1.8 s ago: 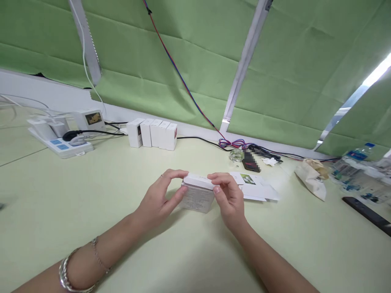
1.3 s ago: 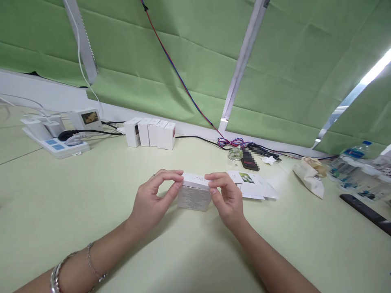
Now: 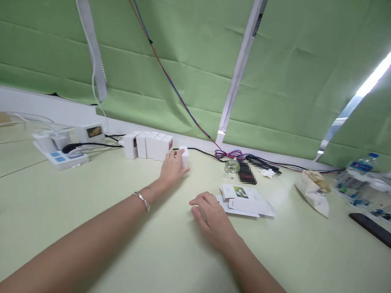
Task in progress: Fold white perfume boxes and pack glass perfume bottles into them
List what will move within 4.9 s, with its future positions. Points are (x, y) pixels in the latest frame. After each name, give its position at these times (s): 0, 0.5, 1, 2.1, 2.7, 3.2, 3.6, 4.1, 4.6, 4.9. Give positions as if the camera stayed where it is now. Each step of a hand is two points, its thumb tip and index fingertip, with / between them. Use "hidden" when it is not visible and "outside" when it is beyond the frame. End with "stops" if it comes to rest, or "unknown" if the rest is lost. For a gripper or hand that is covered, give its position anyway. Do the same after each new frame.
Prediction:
closed white perfume box: (183, 157) (179, 144) (175, 150) stops
white perfume box with flower print: (243, 195) (243, 195) (238, 193) (189, 218) (181, 206) stops
left hand: (188, 168)/(184, 152) (185, 152)/(181, 142) (219, 189)/(215, 176) (162, 239)/(177, 198) (163, 219)/(174, 194) (163, 225)/(175, 196) (162, 226)/(175, 197) (163, 226)/(176, 198) (168, 225)/(176, 198) (167, 225)/(175, 198)
right hand: (196, 207)/(189, 206) (267, 179)/(262, 178) (255, 188)/(256, 191) (207, 195)/(204, 196) (211, 197)/(208, 194) (199, 229)/(200, 198) (207, 220)/(201, 197) (202, 218)/(205, 192) (204, 205)/(211, 190) (214, 193)/(210, 193)

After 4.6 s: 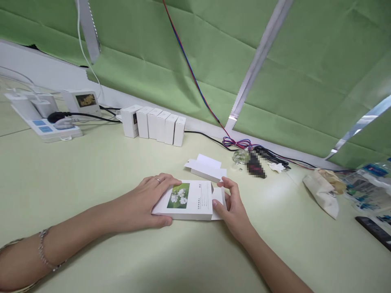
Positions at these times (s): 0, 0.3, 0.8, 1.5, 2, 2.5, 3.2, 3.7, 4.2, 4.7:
white perfume box with flower print: (186, 199) (186, 199) (186, 202) (187, 202) (187, 202) (186, 202) (184, 202) (197, 217) (202, 223) (252, 183)
left hand: (172, 216)/(181, 187) (171, 216)/(180, 186) (168, 217)/(181, 188) (168, 217)/(180, 188) (168, 217)/(180, 188) (167, 217)/(180, 188) (166, 216)/(179, 188) (178, 231)/(187, 185) (176, 217)/(188, 190) (172, 213)/(187, 191)
right hand: (214, 198)/(221, 181) (227, 186)/(220, 184) (213, 199)/(213, 192) (212, 200)/(215, 189) (211, 199)/(216, 193) (211, 199)/(216, 197) (216, 210)/(208, 202) (214, 232)/(212, 192) (201, 268)/(202, 205) (245, 190)/(251, 173)

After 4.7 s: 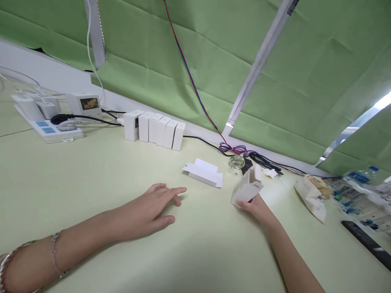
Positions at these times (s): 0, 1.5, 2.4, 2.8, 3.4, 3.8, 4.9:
plain white cardboard insert: (203, 173) (184, 216) (179, 210) (179, 209) (179, 211) (180, 208) (182, 200)
left hand: (171, 214)/(185, 194) (165, 247)/(185, 202) (165, 225)/(180, 193) (165, 223)/(180, 190) (164, 227)/(179, 193) (168, 221)/(180, 184) (173, 228)/(183, 183)
right hand: (240, 194)/(246, 178) (203, 198)/(205, 184) (192, 234)/(198, 189) (193, 232)/(196, 192) (192, 234)/(197, 192) (193, 230)/(198, 190) (236, 182)/(258, 170)

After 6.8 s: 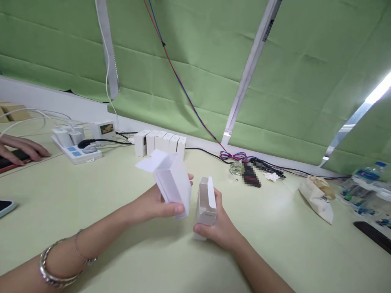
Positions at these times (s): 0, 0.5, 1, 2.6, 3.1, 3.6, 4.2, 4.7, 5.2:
white perfume box with flower print: (206, 209) (206, 222) (205, 225) (213, 211) (188, 188) (171, 175) stops
plain white cardboard insert: (172, 182) (210, 180) (210, 193) (210, 190) (188, 182) (171, 167) stops
glass perfume bottle: (236, 168) (236, 168) (236, 168) (236, 168) (236, 168) (236, 168) (236, 168) (238, 162) (193, 207)
left hand: (185, 207)/(190, 177) (215, 210)/(211, 167) (215, 216)/(199, 158) (207, 218)/(217, 205) (184, 200)/(185, 183) (170, 185)/(157, 169) (184, 225)/(192, 226) (184, 223)/(192, 204) (185, 213)/(190, 210)

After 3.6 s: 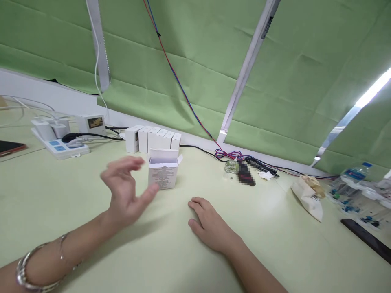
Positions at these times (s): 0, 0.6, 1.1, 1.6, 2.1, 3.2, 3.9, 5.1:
glass perfume bottle: (232, 167) (232, 167) (232, 161) (185, 207) (186, 207) (185, 211) (186, 211) (189, 213)
small silver spray nozzle: hidden hidden hidden hidden (224, 184) (188, 201) stops
left hand: (160, 184)/(145, 167) (175, 225)/(183, 226) (175, 224)/(184, 204) (177, 213)/(181, 210) (178, 214)/(182, 210) (179, 218)/(181, 216) stops
right hand: (191, 221)/(187, 204) (236, 168)/(236, 163) (228, 162)/(233, 159) (199, 200)/(198, 191) (225, 183)/(223, 183) (194, 200)/(190, 201) (192, 199)/(191, 200) (195, 202)/(193, 206)

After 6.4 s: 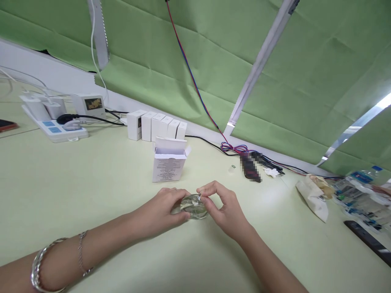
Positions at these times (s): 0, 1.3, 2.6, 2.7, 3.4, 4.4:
clear cylindrical perfume cap: (233, 168) (233, 168) (222, 182) (218, 183) (202, 193) (202, 195)
left hand: (187, 212)/(186, 212) (187, 213)/(185, 212) (187, 214)/(188, 210) (187, 214)/(188, 211) (188, 218)/(188, 211) (191, 225)/(193, 209)
right hand: (205, 198)/(204, 200) (201, 197)/(202, 198) (222, 184)/(227, 178) (218, 189)/(224, 182) (204, 202)/(207, 183) (219, 199)/(203, 190)

